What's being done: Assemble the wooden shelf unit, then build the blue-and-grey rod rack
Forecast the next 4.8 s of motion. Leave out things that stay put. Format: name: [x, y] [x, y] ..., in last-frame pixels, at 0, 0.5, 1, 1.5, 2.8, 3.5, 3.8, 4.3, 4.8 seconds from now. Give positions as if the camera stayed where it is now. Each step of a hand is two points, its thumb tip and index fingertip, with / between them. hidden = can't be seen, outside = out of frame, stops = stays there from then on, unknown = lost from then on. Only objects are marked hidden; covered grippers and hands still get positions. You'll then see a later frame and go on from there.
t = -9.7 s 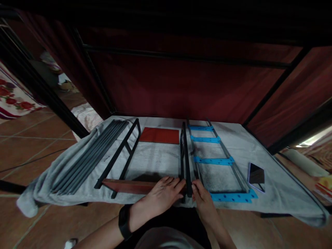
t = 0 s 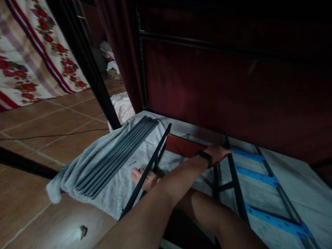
red-brown wooden shelf board: [189, 148] [189, 147] [193, 148] [197, 147] [198, 146] [195, 146] stops
small metal screw: hidden [199, 197] [238, 161] [234, 156] [232, 153] hidden hidden hidden hidden
left hand: [225, 155]/[232, 153] [218, 154]/[233, 151] [218, 156]/[232, 150] [219, 156]/[232, 150] [220, 153]/[224, 151] [218, 153]/[224, 150] [218, 153]/[224, 150] [218, 153]/[224, 150] [220, 154]/[224, 150]

